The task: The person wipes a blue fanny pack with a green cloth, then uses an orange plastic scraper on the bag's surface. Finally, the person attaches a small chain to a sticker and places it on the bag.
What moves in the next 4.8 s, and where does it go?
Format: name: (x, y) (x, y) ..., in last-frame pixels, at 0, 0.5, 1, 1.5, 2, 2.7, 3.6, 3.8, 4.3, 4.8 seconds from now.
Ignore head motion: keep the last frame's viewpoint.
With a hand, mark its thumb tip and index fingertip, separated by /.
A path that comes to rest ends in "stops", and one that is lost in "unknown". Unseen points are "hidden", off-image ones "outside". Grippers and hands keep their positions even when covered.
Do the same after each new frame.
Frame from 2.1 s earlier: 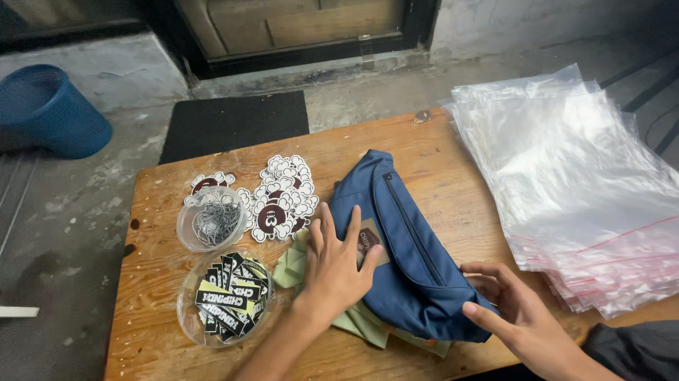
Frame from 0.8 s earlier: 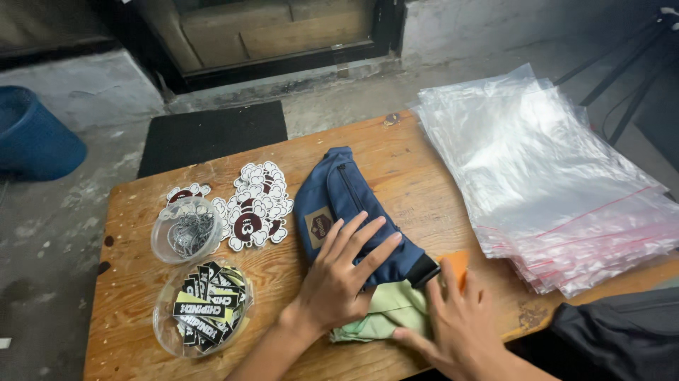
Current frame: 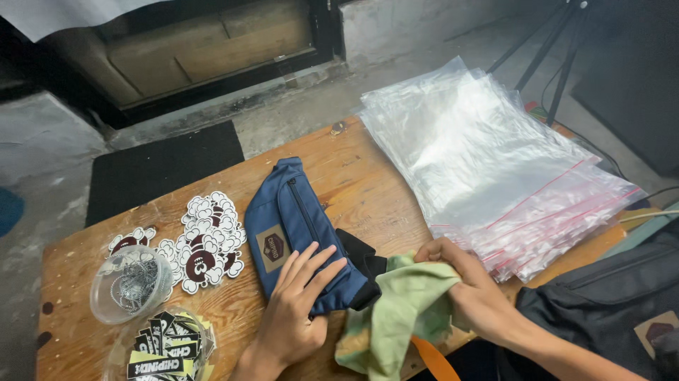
blue fanny pack: (299, 239) (297, 241) (294, 246) (300, 248) stops
green cloth: (401, 309) (435, 243) (469, 176) (465, 174) (342, 191) (290, 140) (303, 168) (292, 183) (327, 206) (382, 364)
left hand: (315, 321)/(346, 268) (319, 327)/(351, 279) (344, 338)/(356, 287) (321, 281)/(307, 251) (307, 282)/(295, 256) (314, 296)/(299, 261) (315, 297)/(315, 261) (315, 298)/(318, 262) (314, 299)/(307, 265) (297, 289)/(296, 260)

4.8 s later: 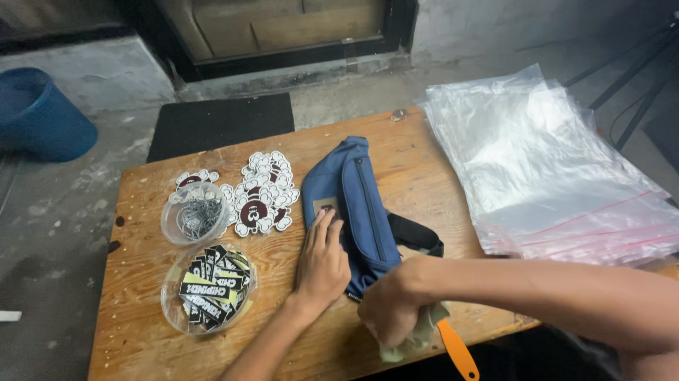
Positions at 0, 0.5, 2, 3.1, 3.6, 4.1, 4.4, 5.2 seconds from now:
blue fanny pack: (352, 218) (361, 228) (361, 225) (373, 236) (362, 227) (362, 224) (363, 223) (358, 228)
green cloth: (414, 330) (337, 197) (349, 204) (344, 191) (377, 276) (426, 281) (405, 272) (374, 248)
left hand: (339, 252)/(342, 226) (343, 257)/(332, 230) (337, 260)/(322, 231) (328, 250)/(327, 226) (325, 247)/(327, 228) (342, 250)/(342, 225) (354, 261)/(365, 238) (350, 265)/(373, 240)
right hand: (390, 334)/(407, 334) (342, 211)/(347, 200) (336, 229)/(338, 220) (351, 214)/(351, 205) (383, 320)/(376, 316) (413, 324)/(405, 311) (386, 305)/(380, 298) (391, 268)/(390, 258)

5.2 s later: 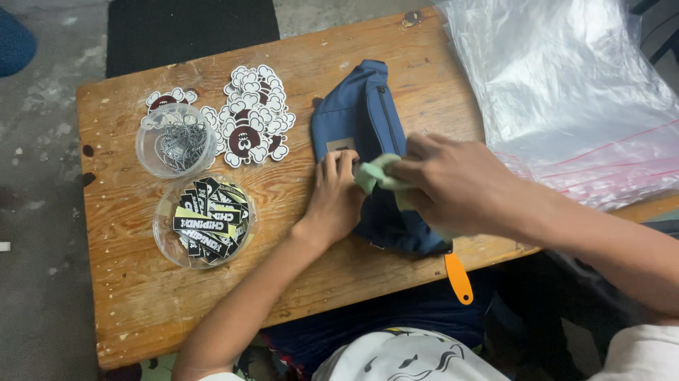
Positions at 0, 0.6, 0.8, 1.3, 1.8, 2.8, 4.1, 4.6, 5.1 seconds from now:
blue fanny pack: (367, 157) (371, 165) (371, 162) (372, 161) (375, 164) (376, 161) (376, 163) (383, 162) (381, 158)
green cloth: (390, 180) (402, 63) (394, 92) (385, 100) (354, 115) (372, 43) (392, 133) (380, 94) (385, 212)
left hand: (357, 196)/(384, 170) (358, 196)/(396, 174) (362, 200)/(388, 174) (362, 200)/(376, 180) (354, 201)/(378, 181) (366, 197)/(377, 177) (364, 194)/(366, 163) (338, 172)/(325, 146) (345, 171)/(335, 138)
right hand: (409, 202)/(407, 191) (340, 128)/(361, 96) (371, 151)/(377, 140) (374, 149)/(378, 144) (347, 122)/(355, 119) (366, 74)/(359, 52) (414, 163)/(398, 141) (362, 133)/(355, 118) (384, 239)/(369, 242)

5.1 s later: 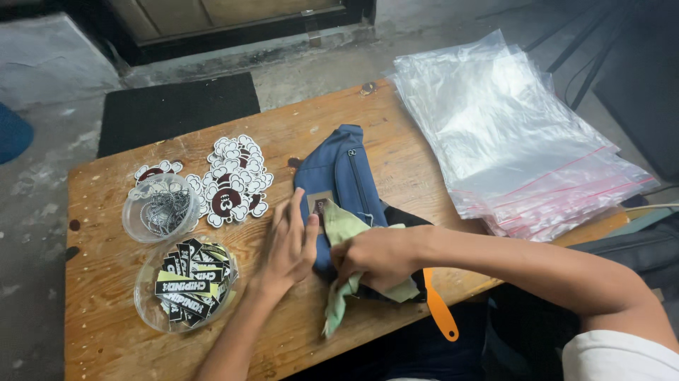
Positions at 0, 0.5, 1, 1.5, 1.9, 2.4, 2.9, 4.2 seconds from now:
green cloth: (355, 259) (346, 145) (351, 186) (390, 266) (428, 253) (418, 217) (362, 145) (339, 149)
left hand: (313, 224)/(304, 196) (351, 249)/(349, 211) (352, 252)/(347, 217) (357, 271)/(365, 218) (364, 266)/(367, 223) stops
right hand: (357, 285)/(344, 290) (360, 155)/(349, 147) (359, 207)/(348, 194) (406, 288)/(384, 277) (433, 286)/(418, 279) (444, 244)/(437, 230) (348, 140)/(356, 145) (337, 172)/(330, 161)

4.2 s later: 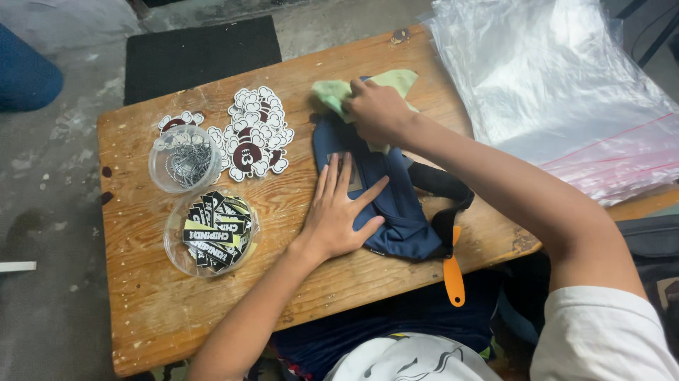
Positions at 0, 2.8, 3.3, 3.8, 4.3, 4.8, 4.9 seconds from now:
green cloth: (366, 99) (372, 112) (372, 112) (364, 102) (371, 113) stops
right hand: (363, 125)/(355, 113) (546, 65)/(545, 50) unknown

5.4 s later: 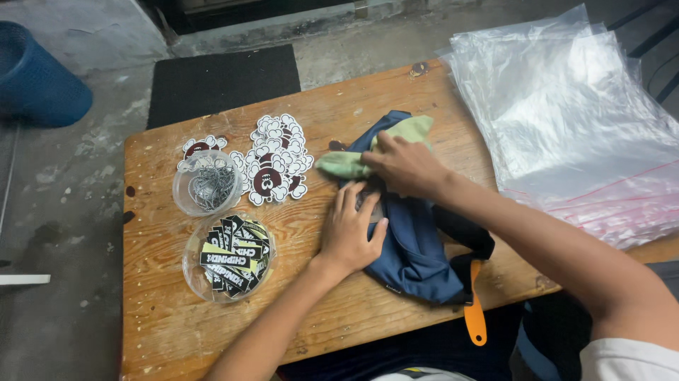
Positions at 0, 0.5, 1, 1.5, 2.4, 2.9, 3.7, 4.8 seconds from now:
blue fanny pack: (399, 210) (401, 210) (395, 210) (396, 206) (394, 206) (396, 203) (400, 209) (381, 180)
green cloth: (377, 150) (375, 167) (408, 195) (401, 204) (402, 139) (441, 290) (402, 176) (435, 233)
left hand: (386, 227)/(378, 202) (383, 227)/(358, 196) (392, 242)/(373, 187) (362, 220)/(360, 184) (408, 238)/(403, 202) (404, 241)/(405, 205) (407, 244)/(405, 213) (389, 237)/(394, 198)
right hand: (397, 184)/(370, 160) (384, 212)/(370, 200) (407, 237)/(396, 226) (384, 249)/(374, 241) (418, 146)/(394, 128) (450, 302)/(431, 288) (419, 188)/(407, 167) (435, 277)/(434, 262)

